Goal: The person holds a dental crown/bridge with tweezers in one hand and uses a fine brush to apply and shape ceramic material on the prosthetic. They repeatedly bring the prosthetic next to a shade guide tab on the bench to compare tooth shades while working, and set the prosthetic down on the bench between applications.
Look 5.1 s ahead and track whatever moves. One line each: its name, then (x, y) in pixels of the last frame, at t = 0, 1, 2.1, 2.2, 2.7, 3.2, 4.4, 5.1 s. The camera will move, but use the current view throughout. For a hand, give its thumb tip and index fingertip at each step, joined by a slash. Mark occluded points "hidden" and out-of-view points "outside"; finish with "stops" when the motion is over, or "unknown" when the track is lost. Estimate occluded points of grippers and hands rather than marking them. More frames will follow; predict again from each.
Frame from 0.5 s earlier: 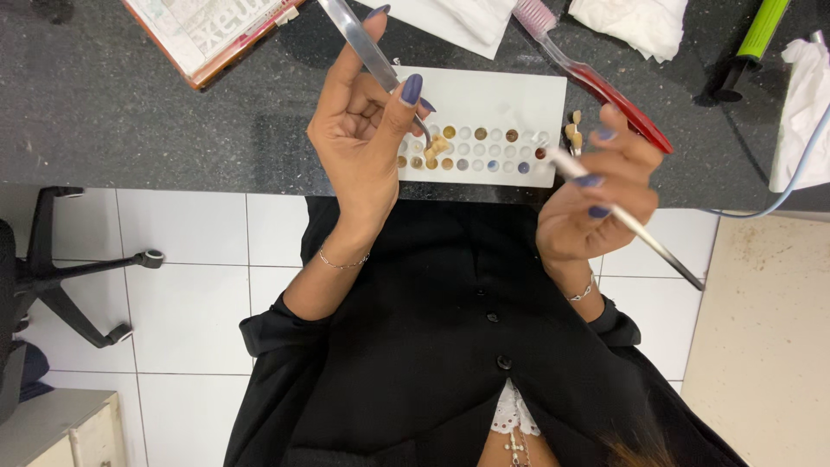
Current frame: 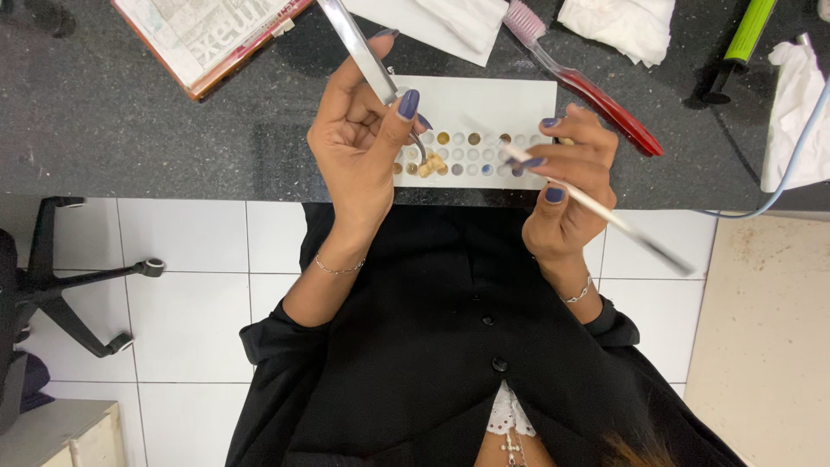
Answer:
metal tweezers: (367, 62) (302, 72) (290, 74) (288, 73) (308, 67) (308, 68) (369, 76) (367, 79)
ceramic dental bridge: (432, 165) (408, 138) (400, 123) (399, 125) (409, 128) (410, 127) (422, 173) (418, 176)
fine white-handled brush: (586, 202) (519, 204) (520, 203) (515, 205) (518, 213) (517, 212) (548, 243) (541, 243)
left hand: (415, 105)/(385, 53) (347, 92)/(318, 61) (347, 92)/(327, 70) (346, 92)/(328, 68) (362, 88)/(341, 62) (362, 88)/(341, 62) (406, 107)/(375, 49) (403, 109)/(377, 57)
right hand: (550, 186)/(535, 165) (470, 184)/(473, 180) (467, 188)/(465, 183) (466, 189)/(464, 187) (490, 199)/(482, 189) (489, 198)/(481, 187) (529, 250)/(509, 225) (513, 248)/(496, 224)

